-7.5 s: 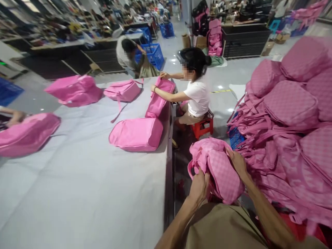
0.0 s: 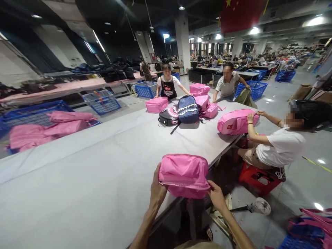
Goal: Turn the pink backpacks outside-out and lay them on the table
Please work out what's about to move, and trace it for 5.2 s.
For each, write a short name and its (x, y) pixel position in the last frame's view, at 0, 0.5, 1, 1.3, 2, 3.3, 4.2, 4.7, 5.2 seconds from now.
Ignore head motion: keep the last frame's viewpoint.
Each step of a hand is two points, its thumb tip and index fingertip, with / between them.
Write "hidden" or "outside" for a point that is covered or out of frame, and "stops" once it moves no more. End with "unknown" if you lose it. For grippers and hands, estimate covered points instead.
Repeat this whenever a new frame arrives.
pink backpack: (184, 176) (184, 177) (182, 176) (181, 179) (182, 179) (179, 181) (180, 182) (174, 182) (206, 214)
left hand: (171, 175)/(157, 164) (172, 178)/(162, 164) (170, 183)/(157, 174) (167, 184)/(158, 176) (165, 186)/(162, 178) (179, 213)/(184, 199) (177, 223)/(186, 211) unknown
right hand: (204, 185)/(202, 182) (189, 168)/(191, 156) (187, 165)/(190, 157) (188, 167)/(192, 161) (190, 166)/(195, 164) (185, 154)/(190, 152) (187, 171)/(182, 156) (182, 177)/(180, 171) (232, 233)/(232, 222)

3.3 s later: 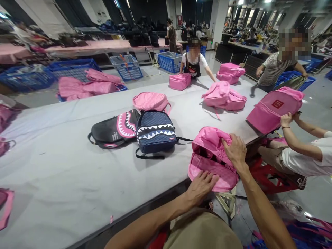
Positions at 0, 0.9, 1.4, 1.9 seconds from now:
pink backpack: (213, 160) (213, 162) (214, 161) (237, 196)
left hand: (210, 187)/(216, 177) (205, 193)/(215, 187) unknown
right hand: (224, 138)/(229, 137) (223, 154)/(222, 139) (222, 159)/(220, 153) (272, 221)/(273, 212)

